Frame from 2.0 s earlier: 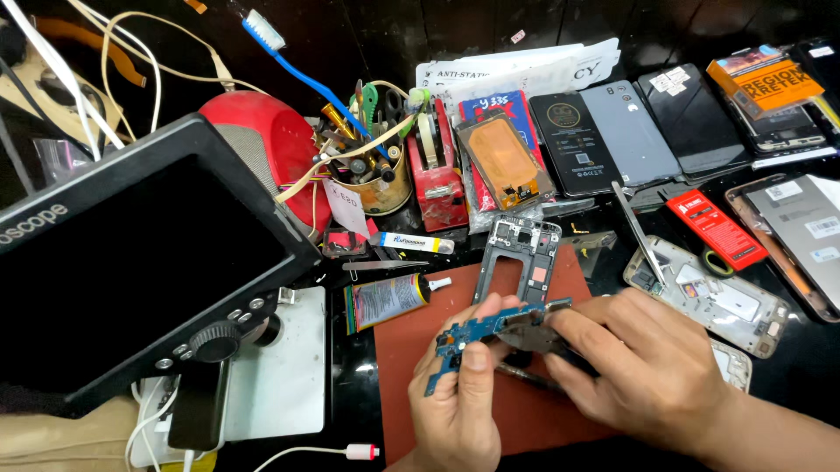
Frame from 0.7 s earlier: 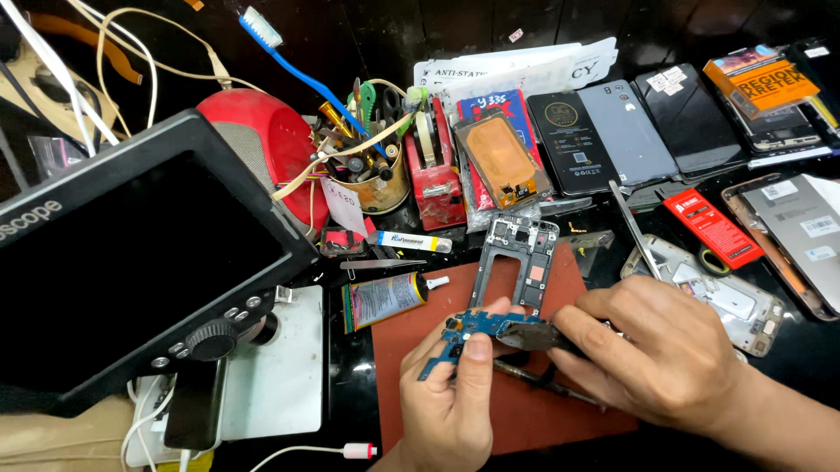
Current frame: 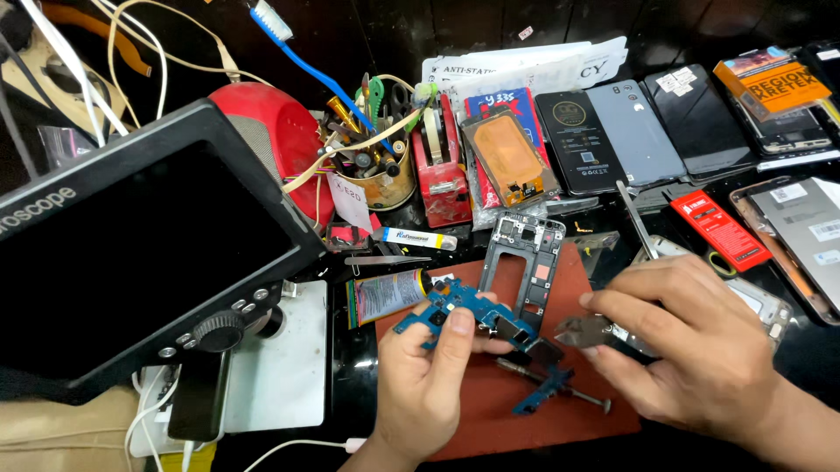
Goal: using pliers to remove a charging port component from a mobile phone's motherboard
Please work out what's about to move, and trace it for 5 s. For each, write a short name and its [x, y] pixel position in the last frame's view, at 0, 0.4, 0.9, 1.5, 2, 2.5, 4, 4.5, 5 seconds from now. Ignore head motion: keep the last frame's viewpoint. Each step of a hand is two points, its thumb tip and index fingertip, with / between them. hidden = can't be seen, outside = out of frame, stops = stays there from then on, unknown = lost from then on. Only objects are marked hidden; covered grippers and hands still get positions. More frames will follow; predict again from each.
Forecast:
blue phone motherboard: [499, 325] [503, 342] [525, 336] [514, 295] [515, 297] [517, 302] [520, 316] [522, 318] [526, 326]
blue-handled cutting pliers: [598, 333] [581, 346] [569, 321] [559, 314] [557, 320] [560, 319] [567, 330] [567, 334] [568, 340]
left hand: [462, 314]/[495, 320] [478, 318]/[485, 332] [492, 313]/[497, 281] [510, 329]/[510, 319] [509, 327]/[511, 316] [515, 336]/[518, 323] [512, 339]/[516, 326] [518, 344]/[520, 332] [524, 355]/[525, 344]
right hand: [586, 337]/[589, 299] [562, 366]/[568, 315] [537, 342]/[545, 349] [550, 322]/[560, 286] [558, 314]/[560, 299] [566, 314]/[560, 305] [574, 319]/[568, 291] [569, 343]/[569, 303] [584, 338]/[570, 310]

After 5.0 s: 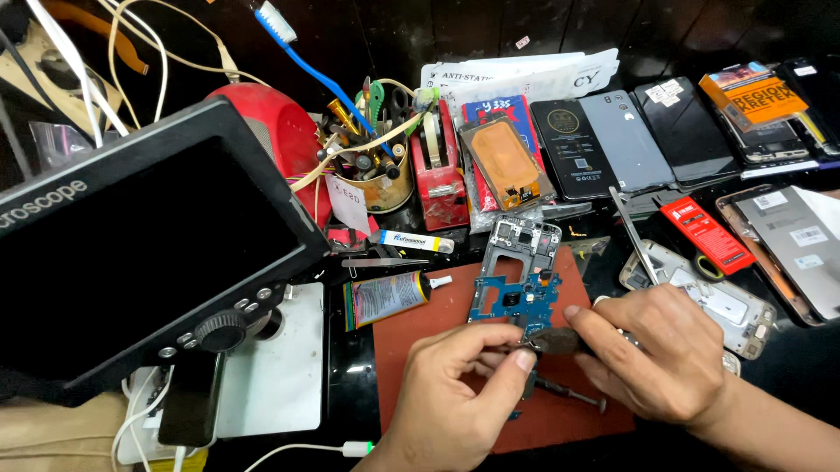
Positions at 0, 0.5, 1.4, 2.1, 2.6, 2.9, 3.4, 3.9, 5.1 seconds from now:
blue phone motherboard: [529, 328] [529, 324] [509, 309] [511, 311] [512, 309] [515, 312] [515, 312] [513, 312] [517, 326]
blue-handled cutting pliers: [570, 341] [570, 337] [560, 323] [555, 323] [558, 322] [562, 322] [562, 322] [559, 323] [555, 329]
left hand: [527, 356]/[528, 345] [526, 351]/[527, 344] [511, 331]/[494, 320] [513, 333]/[497, 324] [514, 331]/[508, 315] [518, 339]/[511, 319] [517, 338]/[510, 306] [514, 335]/[507, 306] [510, 332]/[514, 313]
right hand: [585, 340]/[572, 312] [574, 343]/[566, 307] [567, 323]/[566, 291] [557, 332]/[561, 297] [553, 331]/[554, 308] [553, 337]/[539, 319] [555, 323]/[548, 296] [562, 316]/[556, 293] [558, 322]/[547, 308]

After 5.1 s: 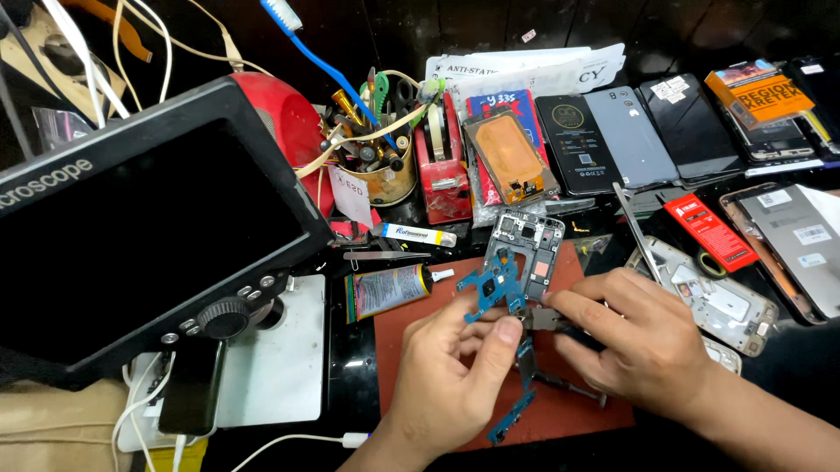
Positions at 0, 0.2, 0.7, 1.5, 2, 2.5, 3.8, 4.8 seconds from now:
blue phone motherboard: [518, 317] [512, 339] [520, 349] [524, 355] [524, 346] [528, 330] stops
blue-handled cutting pliers: [556, 321] [546, 328] [547, 336] [550, 342] [551, 332] stops
left hand: [512, 323]/[516, 305] [501, 309]/[494, 336] [499, 319]/[505, 337] [512, 331]/[512, 353] [510, 323]/[507, 337] [528, 349]/[525, 361] [529, 358]/[545, 372] [525, 355]/[536, 363]
right hand: [559, 314]/[549, 301] [550, 324]/[540, 303] [552, 343]/[549, 313] [554, 324]/[551, 315] [554, 317]/[546, 306] [541, 312]/[548, 299] [548, 319]/[547, 310] [551, 314]/[551, 304]

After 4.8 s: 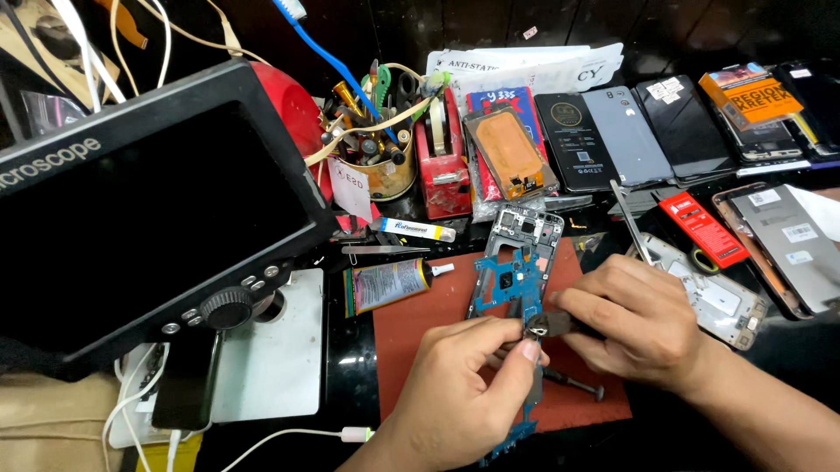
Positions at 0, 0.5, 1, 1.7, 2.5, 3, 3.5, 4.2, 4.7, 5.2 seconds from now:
blue phone motherboard: [533, 325] [537, 331] [540, 334] [547, 338] [551, 325] [538, 330] [514, 333] [480, 305] [489, 308] [494, 307]
blue-handled cutting pliers: [559, 323] [562, 330] [566, 334] [588, 340] [601, 329] [606, 332] [584, 317] [514, 265] [522, 265] [524, 265]
left hand: [530, 348]/[540, 356] [539, 357]/[548, 376] [540, 360]/[553, 379] [547, 363]/[554, 352] [550, 349]/[553, 319] [567, 358]/[559, 327] [553, 331]/[527, 302] [517, 308]/[493, 288] [516, 300]/[486, 284] [516, 292]/[490, 279]
right hand: [554, 308]/[555, 297] [561, 310]/[556, 309] [564, 314]/[558, 313] [588, 317]/[584, 296] [570, 338]/[569, 342] [569, 340]/[571, 343] [559, 329]/[549, 329] [500, 290]/[519, 302] [506, 284]/[513, 300] [505, 285]/[509, 298]

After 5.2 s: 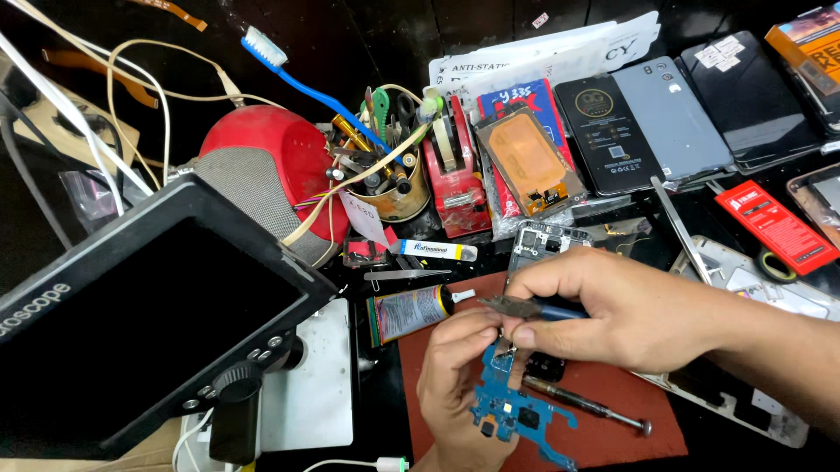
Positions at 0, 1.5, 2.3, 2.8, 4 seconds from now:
blue phone motherboard: [503, 362] [517, 342] [482, 347] [494, 363] [544, 388]
blue-handled cutting pliers: [535, 309] [576, 326] [561, 373] [602, 363] [603, 394]
left hand: [527, 344]/[494, 335] [533, 362]/[529, 317] [484, 362]/[509, 315] [472, 362]/[523, 342] [534, 392]/[586, 376]
right hand: [513, 337]/[523, 346] [545, 348]/[547, 347] [524, 397]/[519, 355] [574, 372]/[561, 349] [641, 406]/[617, 338]

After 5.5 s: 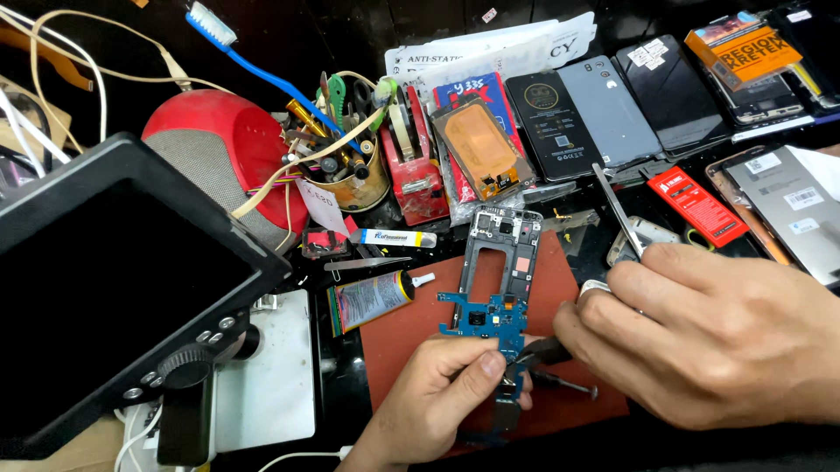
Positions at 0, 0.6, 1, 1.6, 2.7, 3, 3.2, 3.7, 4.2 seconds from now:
blue phone motherboard: [508, 357] [499, 348] [494, 350] [491, 347] [481, 340] stops
blue-handled cutting pliers: [551, 350] [543, 339] [538, 345] [547, 341] [527, 328] [518, 324] [519, 319] [521, 322] [520, 329]
left hand: [502, 351]/[524, 399] [492, 343]/[497, 348] [485, 344]/[491, 366] [477, 341]/[484, 345] [461, 330]/[476, 336] [458, 322]/[472, 326] [457, 320]/[477, 325] [463, 320]/[475, 321] [463, 323]/[469, 318]
right hand: [568, 346]/[581, 306] [575, 326]/[562, 306] [578, 341]/[556, 311] [567, 345]/[555, 302] [549, 335]/[540, 297] [540, 320]/[529, 294] [538, 319]/[533, 290] [540, 318]/[539, 296] [541, 317]/[535, 304]

